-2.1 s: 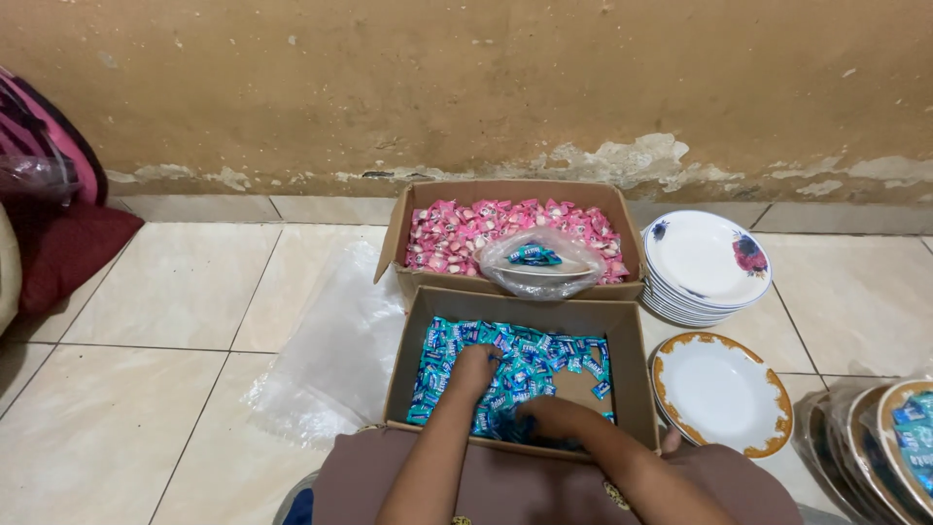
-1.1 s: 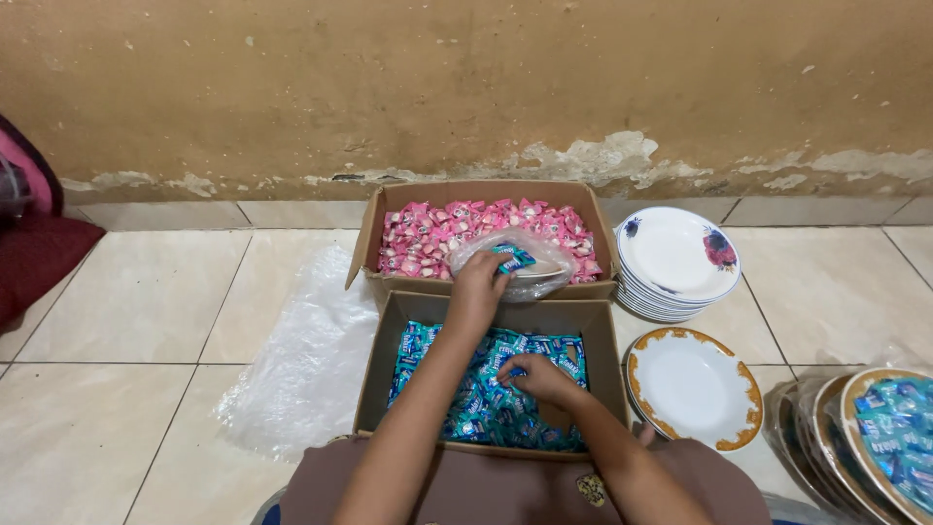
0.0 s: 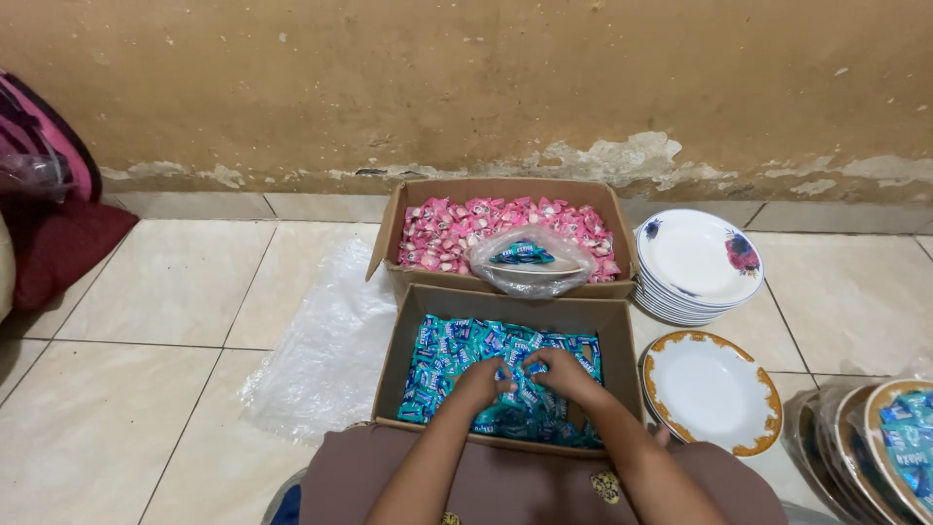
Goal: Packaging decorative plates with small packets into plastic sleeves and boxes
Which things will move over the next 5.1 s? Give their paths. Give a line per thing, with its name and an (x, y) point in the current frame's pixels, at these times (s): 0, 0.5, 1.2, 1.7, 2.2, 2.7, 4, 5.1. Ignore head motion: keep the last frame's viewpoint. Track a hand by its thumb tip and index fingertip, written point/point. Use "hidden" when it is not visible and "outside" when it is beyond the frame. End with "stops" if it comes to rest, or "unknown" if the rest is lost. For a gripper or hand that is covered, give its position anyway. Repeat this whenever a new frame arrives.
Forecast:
small blue packet: (535, 367) (546, 333) hidden hidden hidden hidden hidden hidden
small blue packet: hidden hidden hidden (496, 353) (509, 353) (515, 250) hidden hidden
small blue packet: hidden hidden hidden hidden (536, 367) (534, 372) (541, 343) hidden
left hand: (516, 387)/(508, 380) (500, 366)/(502, 358) (489, 367)/(498, 350) (491, 363)/(500, 350) (511, 359)/(517, 346) (522, 264)/(526, 250) (502, 372)/(499, 372) (487, 367)/(495, 353)
right hand: (531, 377)/(520, 362) (540, 338)/(535, 320) (562, 324)/(559, 318) (533, 407)/(518, 411) (536, 372)/(528, 367) (536, 376)/(525, 373) (541, 346)/(533, 337) (543, 441)/(529, 433)

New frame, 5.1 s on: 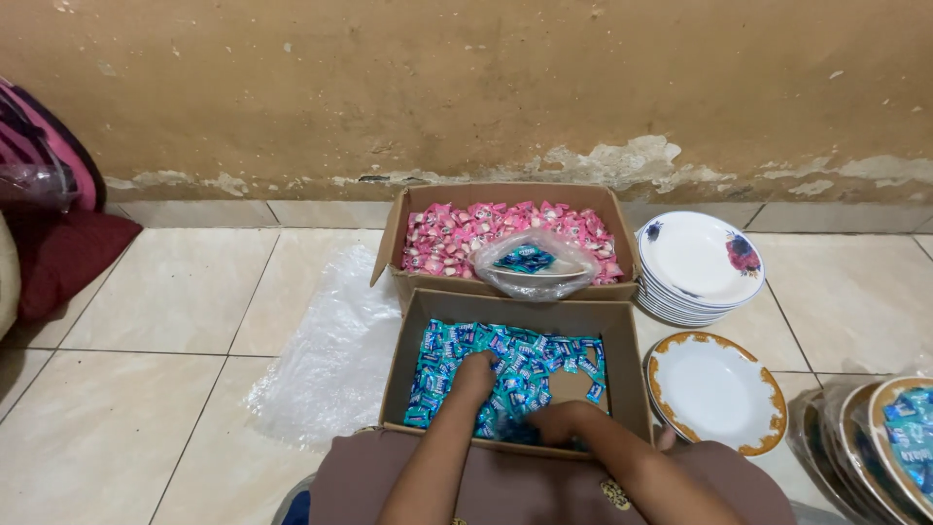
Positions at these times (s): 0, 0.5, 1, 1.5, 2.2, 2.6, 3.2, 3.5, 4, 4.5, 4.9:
small blue packet: (494, 362) (491, 353) (530, 288) hidden hidden hidden hidden hidden hidden hidden hidden
small blue packet: hidden (535, 383) (523, 389) (529, 381) (537, 375) (540, 336) hidden hidden hidden hidden hidden
left hand: (488, 371)/(496, 356) (497, 358)/(492, 348) (525, 285)/(527, 272) (512, 321)/(521, 312) (505, 387)/(507, 372) (486, 373)/(500, 361) (497, 372)/(500, 362) (494, 380)/(498, 370) (492, 367)/(504, 359) (542, 293)/(561, 280) (512, 310)/(515, 304)
right hand: (545, 444)/(531, 436) (534, 392)/(523, 383) (529, 391)/(521, 385) (534, 387)/(526, 382) (540, 376)/(534, 367) (548, 328)/(543, 316) (570, 316)/(564, 311) (547, 439)/(542, 424) (540, 388)/(536, 376) (537, 385)/(531, 381) (540, 386)/(530, 372)

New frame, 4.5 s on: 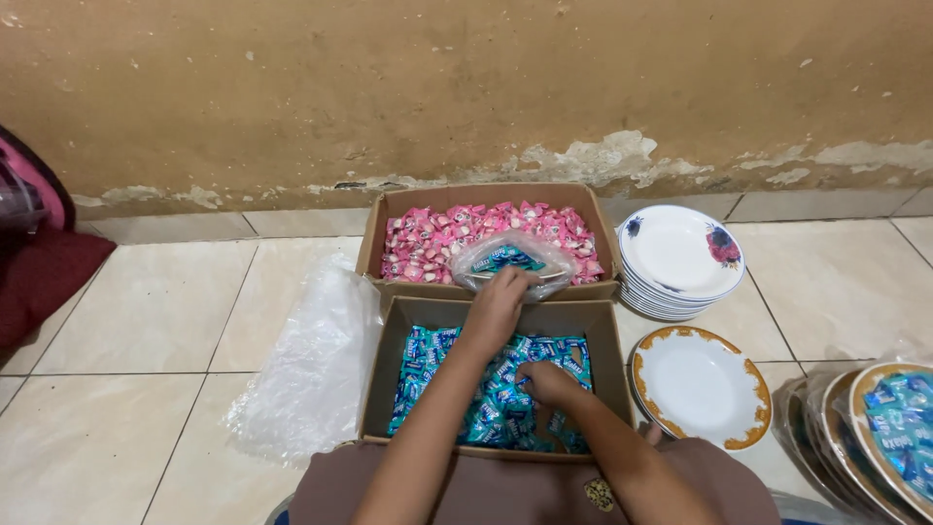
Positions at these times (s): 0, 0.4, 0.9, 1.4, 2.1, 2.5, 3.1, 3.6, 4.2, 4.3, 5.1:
small blue packet: (522, 382) (522, 376) (527, 384) (520, 334) hidden hidden hidden hidden hidden hidden hidden
left hand: (522, 295)/(541, 281) (493, 314)/(496, 308) (480, 436)/(483, 418) (483, 397)/(485, 394) (488, 406)/(485, 403) (497, 406)/(491, 399) (479, 410)/(478, 408) (501, 294)/(511, 280) (495, 351)/(508, 350) (490, 412)/(493, 391) (500, 405)/(492, 401)
right hand: (524, 387)/(518, 384) (526, 388)/(516, 374) (527, 392)/(521, 383) (517, 340)/(510, 325) (476, 269)/(491, 268) (503, 266)/(495, 242) (546, 437)/(540, 436) (544, 430)/(557, 433) (544, 433)/(548, 428) (527, 433)/(533, 426) (540, 355)/(535, 349)

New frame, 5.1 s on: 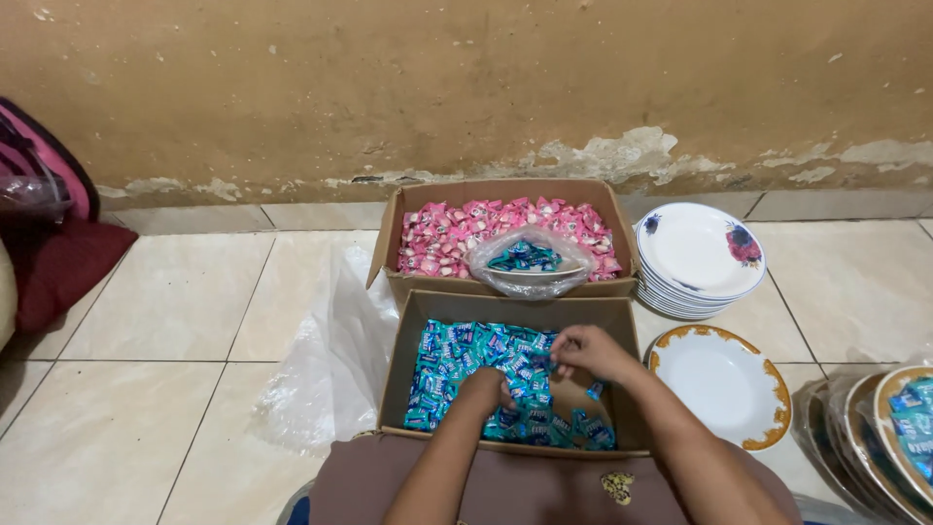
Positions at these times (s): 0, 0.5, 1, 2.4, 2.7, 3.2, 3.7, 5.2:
small blue packet: hidden hidden hidden (541, 379) (541, 385) (542, 348) (549, 252) hidden
left hand: (513, 405)/(505, 401) (509, 385)/(503, 383) (494, 370)/(496, 367) (509, 336)/(516, 323) (509, 438)/(504, 414) (500, 388)/(499, 378) (507, 400)/(510, 389) (516, 351)/(525, 336)
right hand: (556, 356)/(550, 351) (552, 257)/(552, 234) (562, 403)/(557, 385) (545, 387)/(531, 380) (550, 396)/(531, 385) (545, 359)/(535, 337) (553, 263)/(543, 235) (537, 370)/(530, 348)

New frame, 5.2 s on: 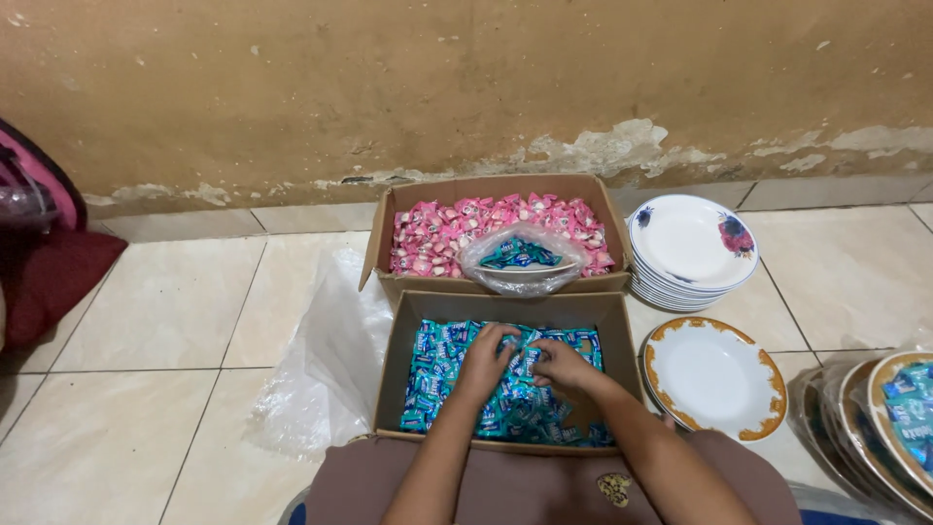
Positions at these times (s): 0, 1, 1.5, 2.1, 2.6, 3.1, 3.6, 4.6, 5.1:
small blue packet: (535, 354) (539, 350) (535, 350) (536, 259) hidden hidden hidden hidden hidden
left hand: (510, 349)/(520, 333) (508, 423)/(509, 389) (498, 364)/(497, 353) (488, 360)/(493, 364) (501, 363)/(499, 364) (504, 365)/(498, 360) (489, 360)/(495, 349) (505, 416)/(500, 383) (491, 374)/(495, 365)
right hand: (533, 367)/(526, 345) (538, 360)/(533, 340) (532, 358)/(529, 342) (544, 266)/(532, 251) (531, 378)/(531, 359) (527, 397)/(519, 385) (535, 380)/(530, 368) (534, 384)/(526, 370) (532, 378)/(523, 361)

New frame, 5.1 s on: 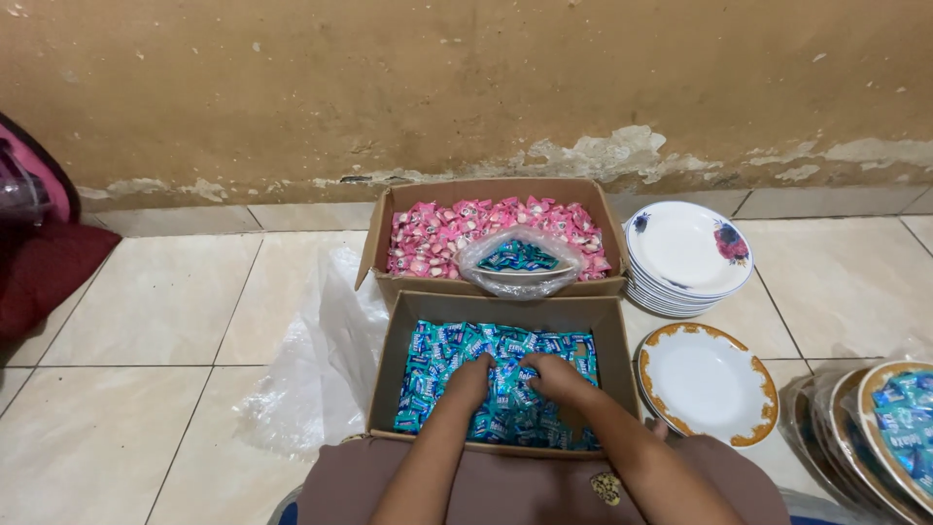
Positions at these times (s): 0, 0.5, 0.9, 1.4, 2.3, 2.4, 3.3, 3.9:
small blue packet: (526, 375) (528, 326) (514, 285) (540, 253) hidden hidden hidden hidden
left hand: (488, 376)/(492, 367) (484, 395)/(499, 382) (484, 398)/(500, 388) (486, 387)/(499, 386) (488, 372)/(498, 371) (490, 372)/(504, 368) (517, 285)/(535, 269) (508, 430)/(510, 422)
right hand: (529, 380)/(520, 363) (529, 329)/(534, 314) (538, 273)/(540, 273) (539, 256)/(549, 231) (527, 399)/(518, 384) (526, 404)/(518, 387) (529, 396)/(520, 384) (528, 390)/(517, 381)

